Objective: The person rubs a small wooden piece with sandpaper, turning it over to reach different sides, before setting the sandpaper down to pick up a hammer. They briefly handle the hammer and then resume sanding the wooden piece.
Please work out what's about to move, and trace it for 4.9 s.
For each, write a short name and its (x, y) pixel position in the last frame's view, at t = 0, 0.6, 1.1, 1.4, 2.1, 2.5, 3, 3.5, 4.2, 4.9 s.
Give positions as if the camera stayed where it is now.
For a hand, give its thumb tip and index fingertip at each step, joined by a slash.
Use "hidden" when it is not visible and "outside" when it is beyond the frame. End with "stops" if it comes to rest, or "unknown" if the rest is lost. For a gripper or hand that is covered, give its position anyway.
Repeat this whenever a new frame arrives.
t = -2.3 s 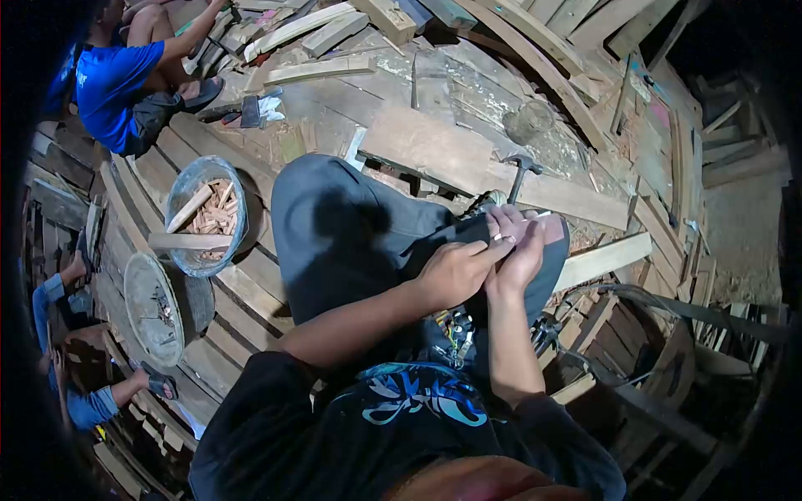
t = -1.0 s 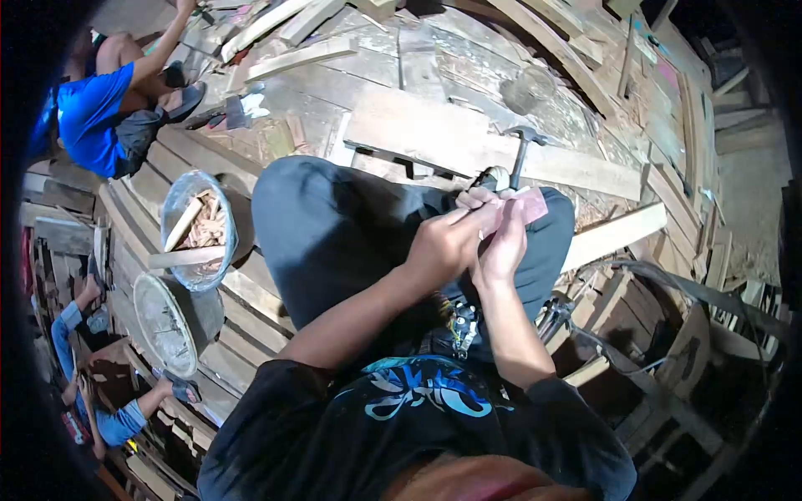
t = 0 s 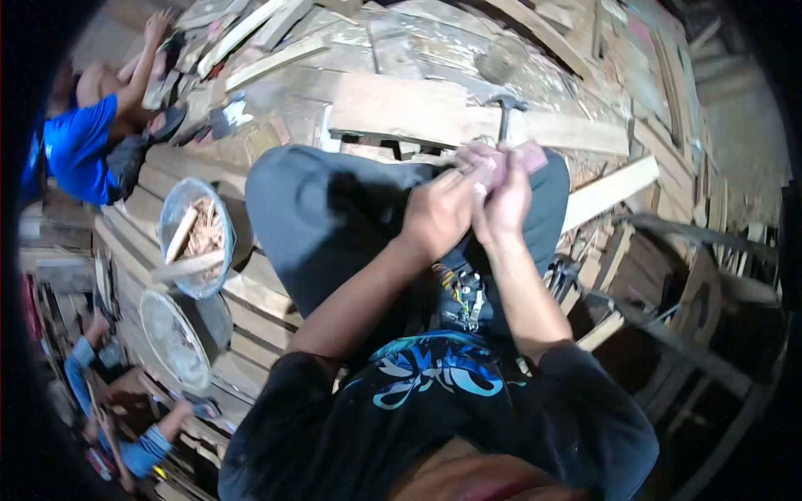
pink sandpaper: (519, 160) (514, 144) (519, 144) (509, 151) (510, 151) (494, 147) (494, 143) (497, 146) stops
small thin wooden peg: hidden (483, 176) (446, 157) (437, 159) (418, 172) (455, 176) (455, 162) hidden hidden hidden
left hand: (471, 190)/(487, 165) (470, 195)/(483, 176) (438, 172)/(438, 154) (436, 167)/(435, 155) (433, 160)/(429, 148) (445, 187)/(446, 175) (447, 187)/(455, 165) (451, 187)/(462, 169) (449, 183)/(460, 169) (456, 187)/(464, 162)
right hand: (516, 154)/(488, 143) (528, 135)/(498, 120) (477, 143)/(488, 129) (465, 147)/(479, 138) (523, 137)/(486, 127) (509, 133)/(477, 116) (514, 133)/(482, 116) (519, 137)/(491, 119) stops

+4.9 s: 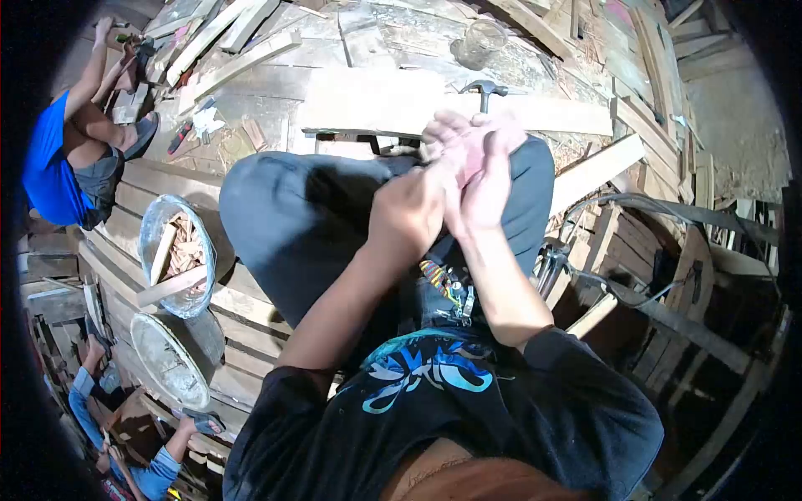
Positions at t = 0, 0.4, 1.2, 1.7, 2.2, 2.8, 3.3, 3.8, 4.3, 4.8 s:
left hand: (442, 186)/(449, 159) (444, 196)/(453, 168) (444, 183)/(449, 153) (440, 182)/(446, 157) (434, 182)/(444, 159) (439, 191)/(451, 166) (442, 198)/(454, 176) (439, 203)/(451, 179) (443, 204)/(456, 183) (436, 188)/(444, 167)
right hand: (505, 131)/(470, 115) (509, 128)/(472, 108) (501, 129)/(467, 116) (501, 135)/(458, 115) (501, 132)/(452, 114) (508, 128)/(457, 106) (505, 131)/(472, 112) (506, 137)/(476, 121) (512, 137)/(484, 123) (507, 129)/(465, 111)

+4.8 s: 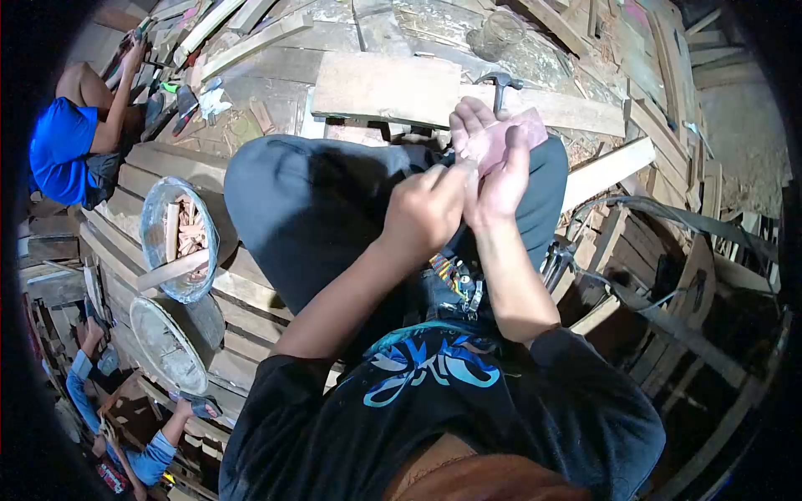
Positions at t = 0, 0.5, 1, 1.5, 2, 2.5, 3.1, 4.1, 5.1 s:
pink sandpaper: (506, 138) (501, 134) (494, 139) (536, 129) (454, 240) (518, 288) (690, 315) hidden hidden
small thin wooden peg: hidden hidden hidden (393, 151) (379, 271) (414, 305) (638, 298) hidden hidden
left hand: (452, 181)/(462, 159) (449, 175)/(461, 153) (445, 169)/(454, 151) (389, 173)/(392, 141) (370, 289)/(364, 271) (221, 342)/(220, 325) (313, 315)/(327, 318) (301, 356)/(310, 350) unknown
right hand: (528, 124)/(486, 102) (518, 124)/(480, 105) (514, 124)/(470, 105) (523, 125)/(500, 108) (403, 274)/(412, 227) (454, 321)/(472, 259) (657, 316)/(680, 287) unknown

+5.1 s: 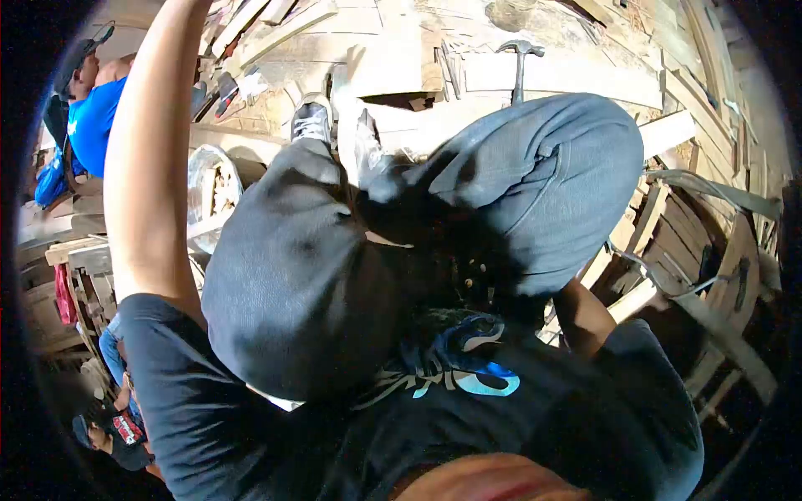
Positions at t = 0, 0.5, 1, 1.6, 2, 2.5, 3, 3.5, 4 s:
pink sandpaper: hidden hidden hidden hidden hidden hidden (443, 34) (492, 22) outside
short wide wooden board: (386, 63) (386, 63) (386, 63) (386, 63) (386, 63) (396, 74) (385, 57) (414, 36) outside

